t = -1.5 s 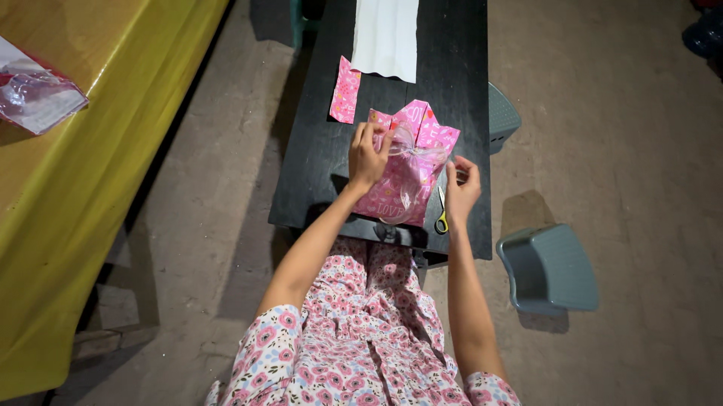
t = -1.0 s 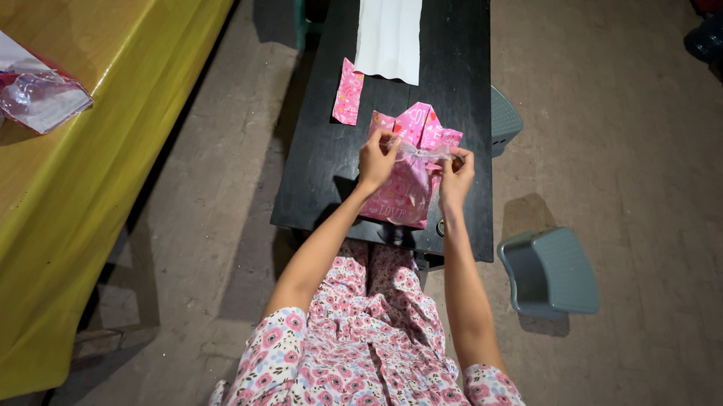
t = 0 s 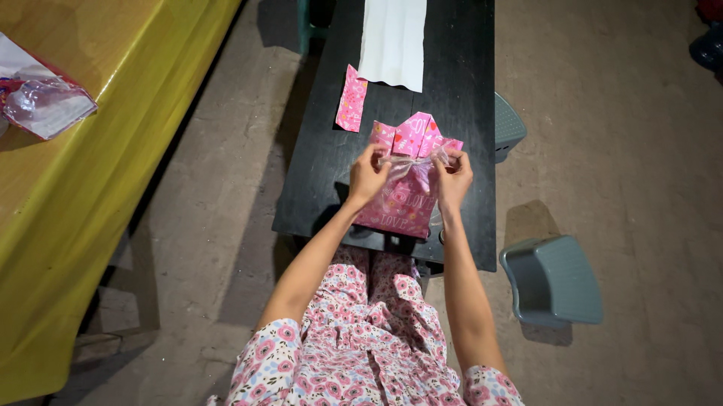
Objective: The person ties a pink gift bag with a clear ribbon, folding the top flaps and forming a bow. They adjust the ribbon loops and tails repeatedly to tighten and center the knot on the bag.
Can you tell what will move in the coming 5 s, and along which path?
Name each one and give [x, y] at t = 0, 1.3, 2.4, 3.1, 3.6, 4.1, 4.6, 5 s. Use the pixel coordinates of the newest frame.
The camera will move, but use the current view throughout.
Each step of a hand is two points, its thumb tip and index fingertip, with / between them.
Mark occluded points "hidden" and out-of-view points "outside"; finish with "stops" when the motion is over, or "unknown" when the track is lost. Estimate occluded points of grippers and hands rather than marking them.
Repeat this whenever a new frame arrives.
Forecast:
left hand: [389, 162]/[386, 149] [418, 175]/[412, 161] [389, 182]/[387, 177] [387, 168]/[374, 176] [402, 157]/[398, 150] [406, 172]/[402, 168] [422, 171]/[417, 160] [423, 169]/[420, 159]
right hand: [434, 156]/[444, 153] [436, 162]/[449, 154] [438, 171]/[436, 172] [454, 174]/[451, 170] [435, 167]/[440, 165] [430, 168]/[443, 167] [451, 171]/[452, 157] [433, 169]/[441, 161]

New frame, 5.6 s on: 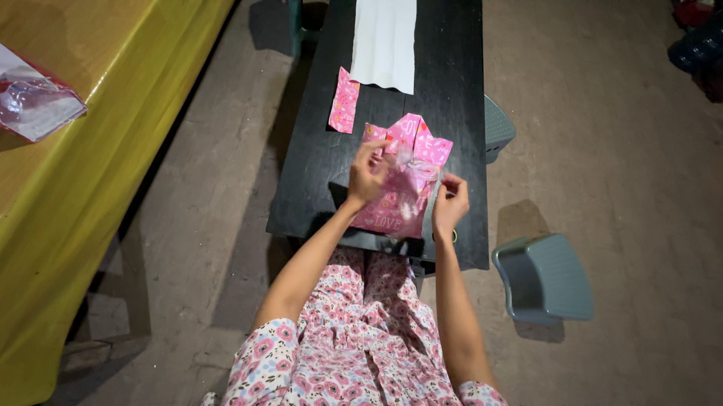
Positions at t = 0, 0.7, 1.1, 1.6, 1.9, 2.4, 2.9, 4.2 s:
left hand: [391, 157]/[387, 146] [411, 167]/[397, 174] [413, 161]/[412, 169] [404, 163]/[399, 174] [399, 222]/[378, 233] [401, 164]/[391, 160] [390, 159]/[385, 160] [393, 147]/[388, 149]
right hand: [445, 184]/[446, 177] [409, 176]/[413, 179] [401, 225]/[405, 224] [423, 190]/[424, 192] [416, 172]/[421, 173] [418, 175]/[421, 173] [429, 173]/[432, 172] [435, 180]/[437, 183]

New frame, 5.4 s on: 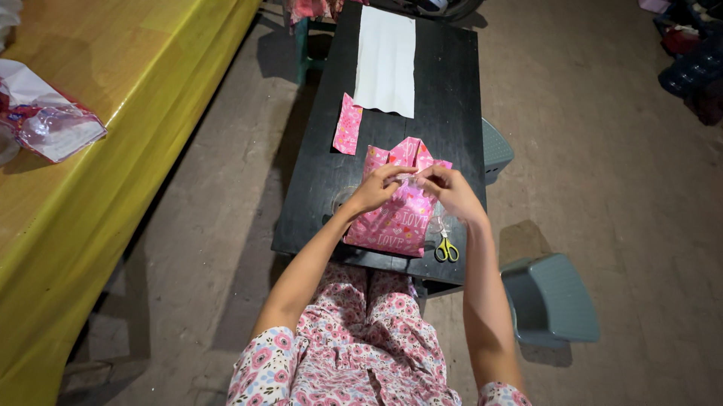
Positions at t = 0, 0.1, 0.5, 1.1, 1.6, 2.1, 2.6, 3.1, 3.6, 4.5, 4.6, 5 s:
left hand: [397, 186]/[414, 169] [403, 188]/[414, 174] [404, 185]/[406, 179] [404, 187]/[410, 188] [402, 183]/[407, 191] [403, 187]/[404, 189] [409, 189]/[409, 183] [406, 178]/[411, 179] [403, 171]/[414, 170] stops
right hand: [419, 182]/[417, 183] [422, 178]/[419, 180] [425, 182]/[428, 179] [414, 146]/[413, 131] [427, 175]/[416, 155] [446, 152]/[432, 139] [424, 164]/[425, 159] [416, 177]/[418, 174] [412, 183]/[413, 181] [416, 202]/[408, 206] [403, 203]/[400, 202] [401, 201]/[400, 199]

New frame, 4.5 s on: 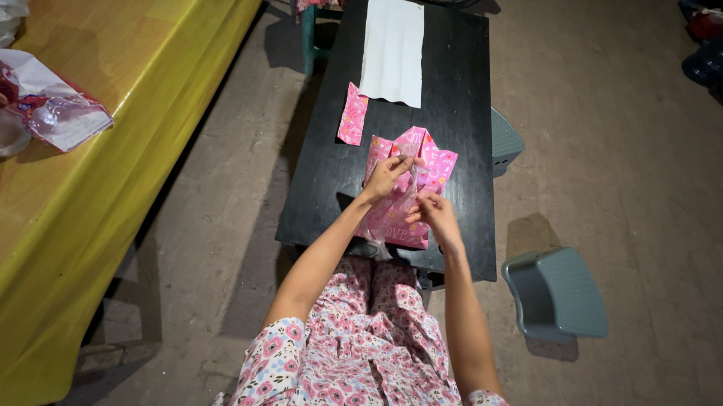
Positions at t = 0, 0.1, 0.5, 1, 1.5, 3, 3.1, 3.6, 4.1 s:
left hand: [411, 161]/[421, 163] [411, 162]/[422, 167] [409, 165]/[419, 166] [418, 176]/[420, 169] [402, 171]/[407, 160] [391, 183]/[391, 176] [394, 186]/[398, 180] [397, 188]/[410, 172] [405, 188]/[405, 185]
right hand: [421, 196]/[413, 199] [408, 196]/[405, 196] [407, 194]/[406, 192] [421, 181]/[422, 174] [457, 203]/[452, 193] [427, 210]/[425, 204] [427, 211]/[423, 206] [426, 214]/[417, 202] [417, 206]/[416, 195]

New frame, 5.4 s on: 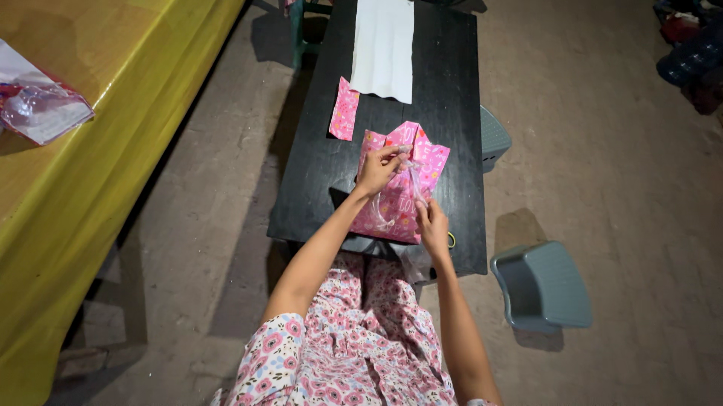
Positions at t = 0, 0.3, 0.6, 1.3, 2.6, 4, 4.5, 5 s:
left hand: [405, 157]/[407, 149] [402, 154]/[405, 146] [404, 156]/[408, 147] [406, 155]/[408, 138] [397, 172]/[412, 157] [400, 176]/[413, 166] [401, 171]/[412, 166] [410, 160]/[413, 167]
right hand: [417, 201]/[418, 203] [429, 206]/[427, 210] [425, 204]/[428, 205] [424, 202]/[424, 206] [427, 170]/[428, 157] [410, 162]/[409, 152] [417, 168]/[413, 160] [416, 175]/[414, 164]

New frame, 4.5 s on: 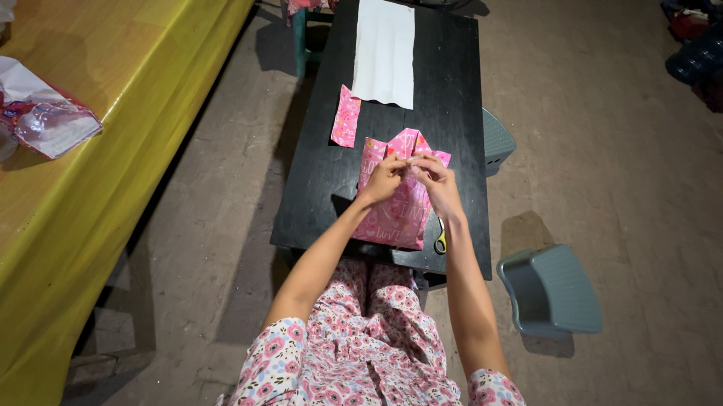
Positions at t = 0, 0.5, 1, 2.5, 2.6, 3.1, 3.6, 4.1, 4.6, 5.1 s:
left hand: [399, 175]/[411, 170] [408, 164]/[411, 171] [411, 169]/[414, 165] [405, 170]/[412, 173] [405, 167]/[411, 173] [409, 165]/[417, 162] [411, 162]/[415, 160] [412, 163]/[414, 159] [406, 166]/[413, 160] [404, 170]/[413, 162]
right hand: [414, 172]/[411, 163] [413, 178]/[412, 168] [416, 170]/[423, 158] [411, 170]/[416, 166] [412, 169]/[422, 166] [420, 165]/[419, 151] [415, 162]/[415, 158] [413, 171]/[415, 159] [433, 161]/[433, 160] [444, 159]/[439, 163]

